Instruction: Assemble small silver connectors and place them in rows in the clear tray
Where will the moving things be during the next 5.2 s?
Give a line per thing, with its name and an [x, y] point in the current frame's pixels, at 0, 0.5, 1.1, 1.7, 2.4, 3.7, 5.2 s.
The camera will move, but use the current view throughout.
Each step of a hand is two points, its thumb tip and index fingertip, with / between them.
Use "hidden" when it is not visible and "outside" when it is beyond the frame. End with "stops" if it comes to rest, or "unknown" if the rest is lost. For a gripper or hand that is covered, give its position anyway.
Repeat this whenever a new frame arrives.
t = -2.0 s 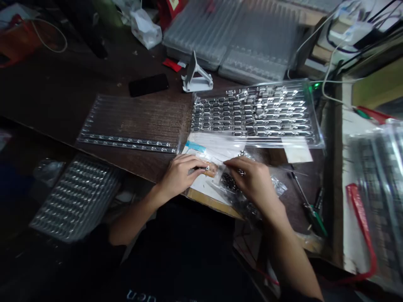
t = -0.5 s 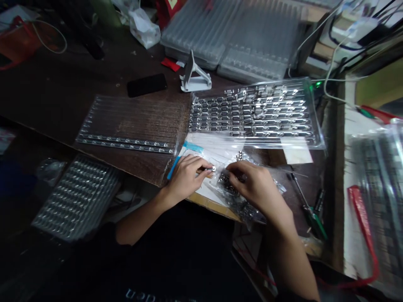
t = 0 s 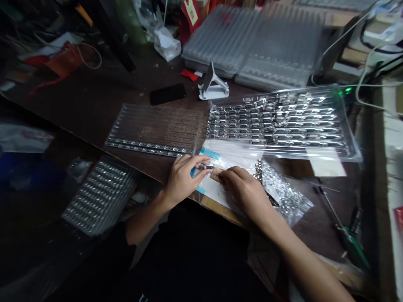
small silver connector: [207, 168] [190, 153] stops
small silver connector: hidden hidden hidden [255, 141] [220, 176] [228, 178] [185, 147]
left hand: [209, 168]/[210, 160] [190, 149]/[190, 150] [189, 146]/[189, 148] [254, 143]/[253, 141] [221, 176]/[221, 175] [231, 178]/[229, 179] [180, 144]/[182, 146]
right hand: [226, 179]/[217, 177] [233, 176]/[223, 166] [239, 189]/[236, 186] [249, 186]/[239, 185] [251, 175]/[240, 174] [243, 192]/[239, 190] [226, 182]/[215, 178]

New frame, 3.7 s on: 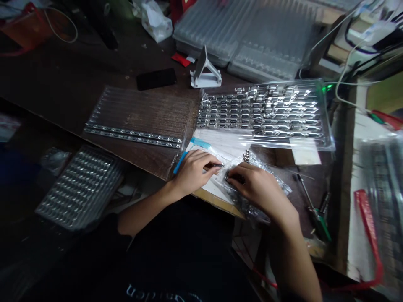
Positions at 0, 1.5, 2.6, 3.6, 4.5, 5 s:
small silver connector: [217, 165] [174, 135] [169, 133] stops
small silver connector: hidden hidden [231, 148] [209, 164] [217, 163] [218, 164]
left hand: [220, 165]/[218, 166] [169, 132]/[171, 134] [227, 148]/[230, 148] [208, 163]/[211, 162] [218, 164]/[217, 165] [217, 165]/[216, 166]
right hand: [231, 178]/[227, 177] [215, 169]/[204, 166] [245, 166]/[230, 164] [222, 162]/[216, 162] [229, 178]/[224, 175] [231, 172]/[222, 172]

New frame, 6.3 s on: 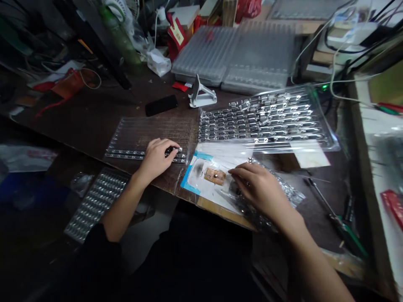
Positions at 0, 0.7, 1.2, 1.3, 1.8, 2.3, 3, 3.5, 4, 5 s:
small silver connector: [177, 149] [165, 151] stops
small silver connector: hidden [267, 142] [265, 140] [262, 143] [214, 176] [212, 177] [215, 172] [222, 176] [208, 173] [174, 150]
left hand: [177, 149]/[179, 150] [227, 143]/[231, 141] [260, 139]/[261, 140] [256, 145]/[259, 147] [213, 175]/[215, 176] [212, 176]/[217, 177] [216, 174]/[215, 174] [223, 177]/[221, 178] [209, 173]/[209, 167] [172, 149]/[174, 151]
right hand: [235, 175]/[228, 174] [238, 190]/[235, 190] [241, 185]/[241, 190] [241, 184]/[242, 190] [241, 174]/[231, 174] [227, 176]/[221, 176] [229, 182]/[229, 181] [239, 180]/[233, 179] [226, 177]/[218, 179] [232, 176]/[224, 174]

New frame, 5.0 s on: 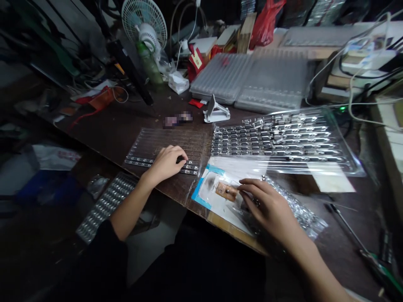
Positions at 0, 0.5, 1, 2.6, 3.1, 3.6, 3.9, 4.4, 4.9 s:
black smartphone: [178, 120] [179, 119] [185, 106] [266, 174] [266, 174] [267, 179] [269, 183] [187, 123] [180, 118]
small silver connector: [187, 161] [174, 160] stops
left hand: [185, 160]/[186, 162] [180, 128]/[174, 108] [187, 120]/[180, 102] [257, 184]/[252, 155] [250, 181]/[253, 157] [250, 175]/[254, 161] [251, 177]/[257, 166] [180, 117]/[182, 116] [185, 98]/[183, 95]

